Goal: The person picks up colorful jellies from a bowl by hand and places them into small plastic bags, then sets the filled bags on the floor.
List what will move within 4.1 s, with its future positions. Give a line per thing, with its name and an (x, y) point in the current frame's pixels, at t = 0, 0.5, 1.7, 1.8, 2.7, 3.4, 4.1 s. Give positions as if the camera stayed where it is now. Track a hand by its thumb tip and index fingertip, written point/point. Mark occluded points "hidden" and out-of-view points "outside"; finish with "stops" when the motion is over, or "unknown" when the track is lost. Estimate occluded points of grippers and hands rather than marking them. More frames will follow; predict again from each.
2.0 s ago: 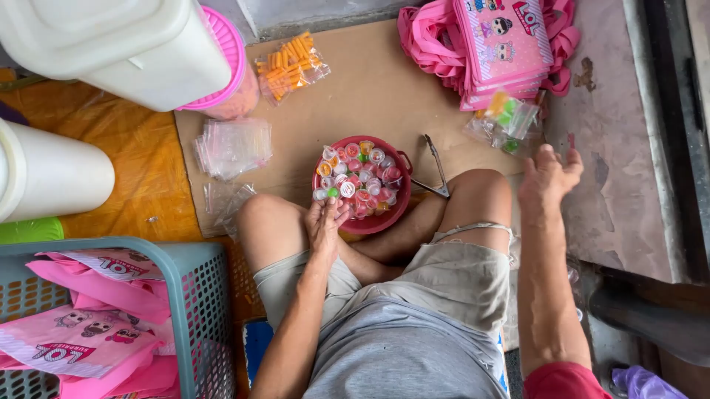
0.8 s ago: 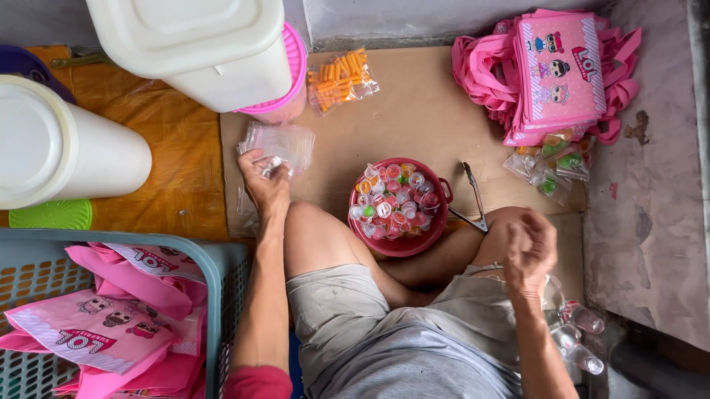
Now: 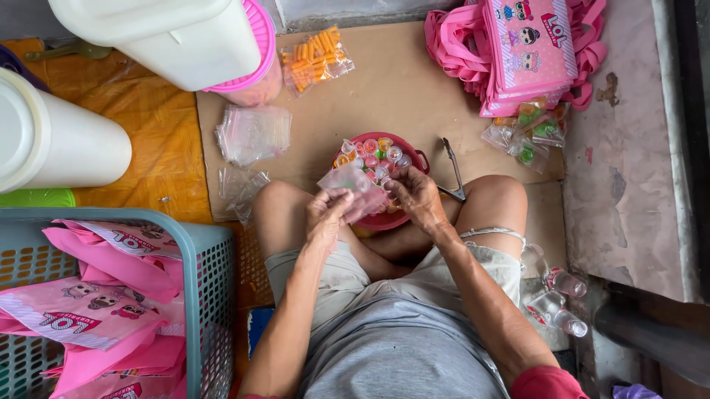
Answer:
clear bag for red and white jellies: (354, 190) (336, 182) (348, 190) (343, 189) (349, 191) (365, 184) (355, 195)
red jelly cup: hidden hidden hidden hidden (372, 196) (365, 193) (356, 201)
left hand: (353, 193)/(349, 188) (357, 183)/(338, 182) (370, 188)/(352, 175) (366, 185)/(347, 173) (365, 188)/(351, 174) (383, 192)/(373, 176) (355, 186)/(340, 172)
right hand: (387, 183)/(389, 177) (369, 214)/(373, 206) (375, 186)/(381, 187) (390, 179)/(393, 176) (373, 190)/(376, 187) (372, 197)/(372, 190) (375, 205)/(365, 203)

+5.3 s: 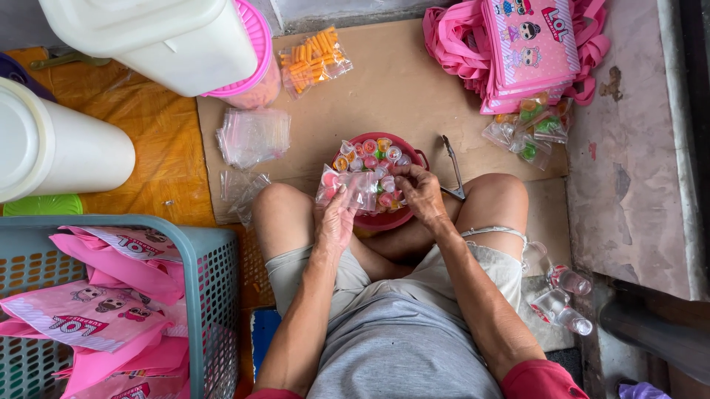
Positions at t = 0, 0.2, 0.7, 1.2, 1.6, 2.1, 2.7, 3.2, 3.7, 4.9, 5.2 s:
clear bag for red and white jellies: (347, 190) (328, 180) (324, 181) (329, 181) (335, 186) (334, 188) (327, 185) (331, 184) (337, 185) (339, 188) (344, 189)
red jelly cup: (330, 180) (306, 176) (303, 176) (311, 177) (318, 178) (320, 178) (308, 178) (312, 177) (318, 177) (318, 181) (322, 183)
red jelly cup: (330, 194) (308, 190) (312, 191) (315, 192) (318, 193) (320, 193) (312, 192) (314, 191) (319, 192) (321, 194) (325, 194)
white jelly cup: hidden hidden hidden hidden (374, 181) (354, 187) (332, 177) (334, 177) (338, 179) stops
white jelly cup: hidden hidden hidden hidden hidden hidden hidden hidden (374, 179) (348, 194) (346, 196)
left hand: (349, 189)/(343, 180) (320, 182)/(312, 169) (313, 181)/(311, 172) (321, 182)/(315, 168) (345, 185)/(328, 175) (348, 183)/(330, 176) (336, 180)/(317, 173) (340, 180)/(320, 174) (346, 182)/(327, 175) (341, 190)/(332, 178) (344, 189)/(335, 178)
right hand: (397, 180)/(391, 172) (384, 191)/(384, 181) (368, 203)/(368, 190) (365, 197)/(362, 184) (371, 188)/(372, 167) (358, 195)/(356, 182) (359, 189)/(354, 188) (346, 221)/(352, 210) (371, 185)/(383, 173) (365, 194)/(356, 191) (355, 200)/(357, 200)

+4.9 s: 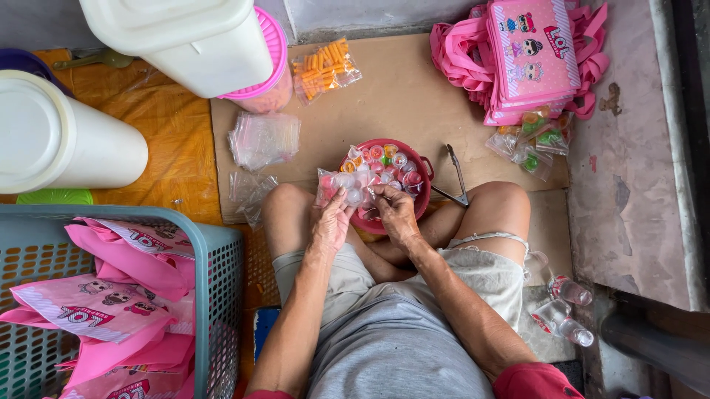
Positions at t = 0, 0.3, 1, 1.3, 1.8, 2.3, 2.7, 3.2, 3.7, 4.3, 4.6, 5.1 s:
clear bag for red and white jellies: (347, 190) (351, 190) (379, 209) (378, 211) (380, 215) (382, 216) (381, 219) (381, 216) (383, 218) (384, 214) (385, 213) (380, 226)
left hand: (348, 192)/(340, 181) (352, 191)/(343, 181) (376, 196)/(375, 199) (376, 199)/(375, 201) (376, 200)/(376, 202) (383, 198)/(383, 202) (385, 202)/(384, 206) (380, 201)/(380, 205) (384, 204)/(382, 203) (370, 205)/(372, 203) (371, 200)/(374, 200) (388, 202)/(374, 200)
right hand: (372, 196)/(364, 193) (362, 200)/(365, 201) (398, 197)/(407, 188) (398, 196)/(405, 189) (395, 197)/(405, 189) (389, 200)/(399, 190) (387, 203)/(398, 193) (387, 203)/(400, 191) (387, 207)/(398, 195) (398, 200)/(408, 192) (403, 195)/(410, 190) (379, 205)/(382, 207)

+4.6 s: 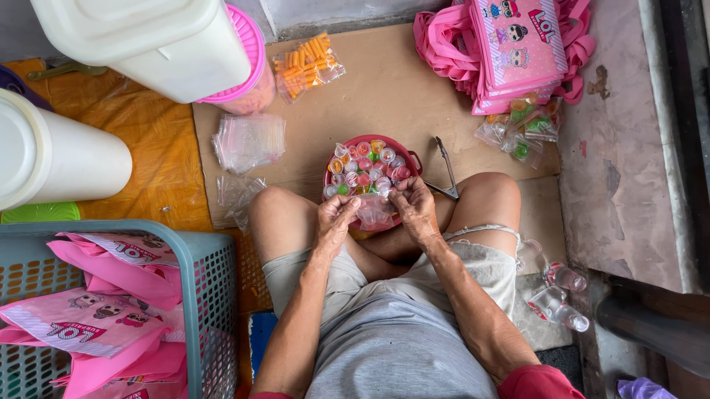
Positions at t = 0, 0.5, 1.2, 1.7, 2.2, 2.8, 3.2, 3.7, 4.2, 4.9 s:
clear bag for red and white jellies: (375, 211) (370, 224) (367, 220) (512, 137) (534, 119) stops
clear bag for green jellies: hidden hidden hidden hidden hidden (260, 154) (356, 207) (326, 185) stops
metal tongs: (446, 175) (446, 175) (446, 175) (446, 175) (446, 175) (446, 175) (446, 175) (443, 169) (453, 160) (458, 170)
left hand: (358, 200)/(361, 199) (375, 201)/(361, 199) (357, 196)/(345, 196) (308, 159)/(295, 151) (265, 155)/(250, 156) (268, 146)/(276, 150) (330, 186)/(341, 191) (339, 190)/(331, 189) (337, 190)/(326, 185) (340, 182)/(331, 183)
right hand: (390, 193)/(396, 187) (365, 204)/(369, 206) (371, 193)/(367, 205) (514, 152)/(509, 157) (530, 217)/(525, 213) (467, 198)/(470, 189) (370, 206)/(377, 188) (436, 194)/(439, 190) (458, 179)/(459, 173) (349, 196)/(346, 193)

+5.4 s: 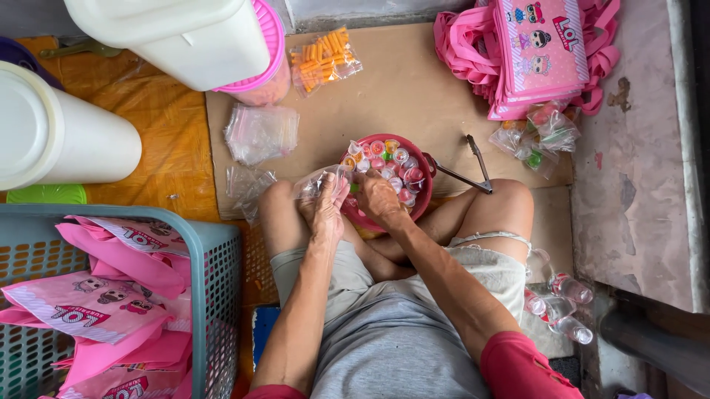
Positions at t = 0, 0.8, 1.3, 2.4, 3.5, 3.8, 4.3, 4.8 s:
clear bag for green jellies: (322, 186) (337, 183) (333, 179) (337, 181) (340, 182) (339, 181) (346, 188) (344, 187)
green jelly cup: (387, 156) (387, 156) (387, 156) (368, 188) (358, 196) (356, 193) (354, 203) (348, 199)
left hand: (335, 172)/(327, 178) (361, 182)/(346, 179) (358, 185)/(344, 173) (364, 187)/(347, 172) (356, 182)/(349, 174) (359, 180)/(355, 174) (358, 184)/(348, 173) (350, 182)/(341, 171)
right hand: (355, 194)/(353, 182) (367, 196)/(367, 188) (383, 183)/(382, 180) (376, 184)/(374, 189) (370, 191)/(365, 196) (364, 196)/(365, 195) (366, 201)/(362, 201) (417, 199)/(411, 196)

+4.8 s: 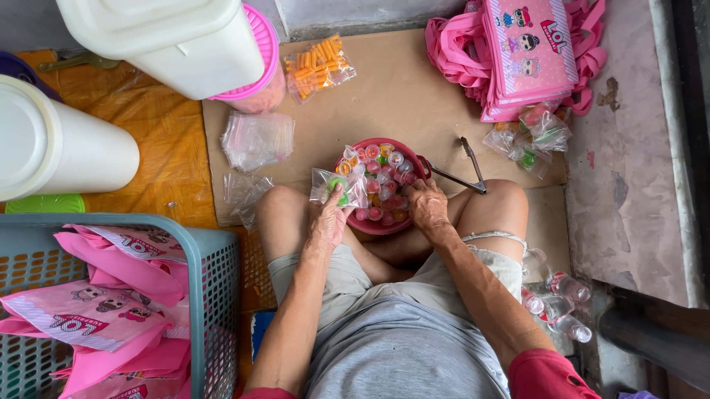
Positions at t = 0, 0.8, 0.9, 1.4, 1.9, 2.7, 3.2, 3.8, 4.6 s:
clear bag for green jellies: (338, 187) (353, 192) (353, 192) (359, 195) (358, 196) (360, 196) (364, 197) (357, 195) (358, 192)
green jelly cup: (335, 186) (357, 190) (355, 188) (359, 191) (357, 191) (346, 188) (347, 188) (337, 187) (338, 185)
green jelly cup: (343, 199) (354, 201) (356, 202) (365, 208) (364, 210) (359, 206) (356, 204) (351, 203) (351, 198)
left hand: (344, 183)/(336, 172) (375, 199)/(359, 179) (364, 192)/(354, 179) (368, 196)/(360, 186) (368, 196)/(357, 182) (362, 192)/(357, 184) (363, 191)/(358, 183) (349, 184)/(349, 183) (349, 182)/(351, 180)
right hand: (411, 199)/(406, 196) (373, 199)/(375, 198) (379, 200)/(383, 191) (369, 210)/(374, 210) (373, 206)/(372, 213) (367, 211)/(363, 205) (369, 212)/(363, 209) (395, 183)/(391, 182) (409, 195)/(408, 190)

